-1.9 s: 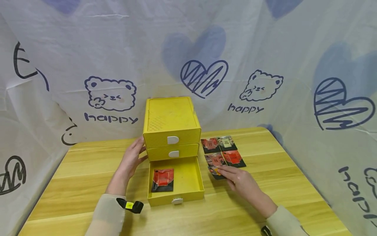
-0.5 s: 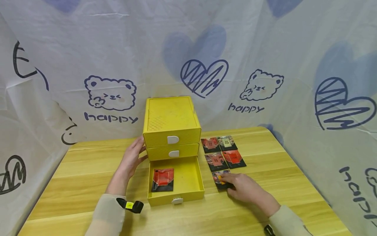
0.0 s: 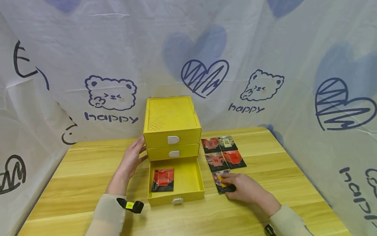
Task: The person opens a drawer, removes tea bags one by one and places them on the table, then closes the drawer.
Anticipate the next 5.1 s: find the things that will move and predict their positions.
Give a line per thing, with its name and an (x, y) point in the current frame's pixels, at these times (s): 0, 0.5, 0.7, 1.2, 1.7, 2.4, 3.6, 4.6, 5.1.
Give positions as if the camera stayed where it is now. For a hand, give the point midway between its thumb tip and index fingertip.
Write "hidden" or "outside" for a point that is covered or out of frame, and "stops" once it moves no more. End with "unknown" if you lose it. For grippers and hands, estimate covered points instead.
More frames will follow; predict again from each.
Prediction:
right hand: (220, 184) (220, 183) (219, 179) (213, 165) (196, 166) (175, 174) (163, 182) (162, 180) (163, 178)

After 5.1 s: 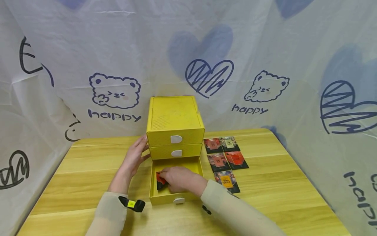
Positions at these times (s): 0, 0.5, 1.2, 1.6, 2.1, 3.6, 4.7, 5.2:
black tea bag with red label: (161, 180) (162, 181) (164, 178) (166, 179) (172, 177) (195, 168) (221, 171) (233, 173)
right hand: (164, 177) (165, 177) (167, 175) (170, 175) (174, 173) (196, 164) (224, 168) (234, 170)

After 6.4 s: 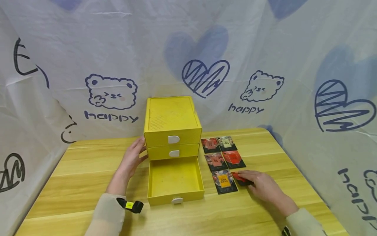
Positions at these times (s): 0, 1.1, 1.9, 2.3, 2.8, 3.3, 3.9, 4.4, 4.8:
right hand: (240, 175) (239, 177) (219, 165) (203, 172) (186, 186) (176, 198) (173, 202) stops

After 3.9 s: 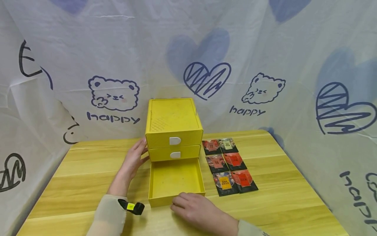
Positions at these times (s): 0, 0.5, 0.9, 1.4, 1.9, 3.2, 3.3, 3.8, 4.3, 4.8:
yellow drawer with white handle: (176, 184) (176, 184) (176, 184) (176, 182) (176, 179) (175, 175) (175, 174) (174, 171) (174, 169) (174, 167)
right hand: (174, 204) (173, 202) (173, 201) (174, 197) (174, 191) (174, 180) (174, 179) (173, 174) (172, 171) (175, 166)

